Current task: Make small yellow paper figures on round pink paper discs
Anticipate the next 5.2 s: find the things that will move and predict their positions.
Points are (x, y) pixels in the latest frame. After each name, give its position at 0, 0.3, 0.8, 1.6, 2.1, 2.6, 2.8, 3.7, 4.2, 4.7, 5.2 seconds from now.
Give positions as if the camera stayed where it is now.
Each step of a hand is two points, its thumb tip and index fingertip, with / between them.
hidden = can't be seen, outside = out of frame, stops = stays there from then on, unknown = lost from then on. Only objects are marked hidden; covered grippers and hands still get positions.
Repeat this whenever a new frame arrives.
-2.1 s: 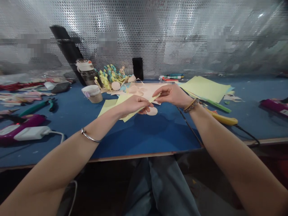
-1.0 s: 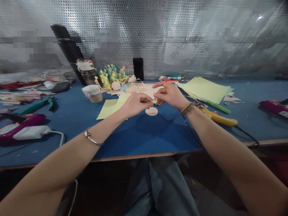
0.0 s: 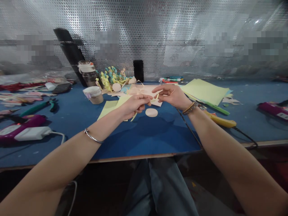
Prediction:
narrow yellow paper strip: (151, 100) (152, 99) (152, 98) (146, 101) (151, 94) (152, 96) (151, 96) (150, 96) (148, 102) (151, 100) (151, 99)
left hand: (152, 100)/(152, 100) (153, 100)/(154, 101) (154, 98)/(155, 100) (151, 95)/(151, 97) (151, 96)/(150, 95) (150, 99)/(154, 97) (151, 100)/(153, 98) (149, 93)/(150, 95) stops
right hand: (156, 98)/(152, 92) (155, 96)/(155, 95) (156, 94)/(155, 93) (156, 90)/(157, 92) (152, 96)/(153, 100) (152, 96)/(153, 101) (152, 96)/(153, 101) (153, 94)/(156, 93) stops

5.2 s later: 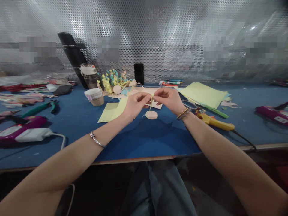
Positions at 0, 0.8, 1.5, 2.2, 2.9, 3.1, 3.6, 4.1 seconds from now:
narrow yellow paper strip: (152, 102) (149, 104) (150, 99) (147, 100) (146, 105) stops

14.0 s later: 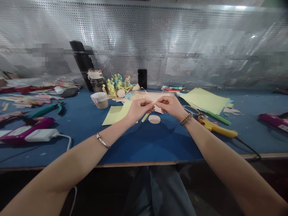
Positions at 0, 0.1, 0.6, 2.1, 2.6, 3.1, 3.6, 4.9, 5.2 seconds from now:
narrow yellow paper strip: (149, 112) (149, 112) (150, 113) (151, 112) (151, 112) (156, 111) stops

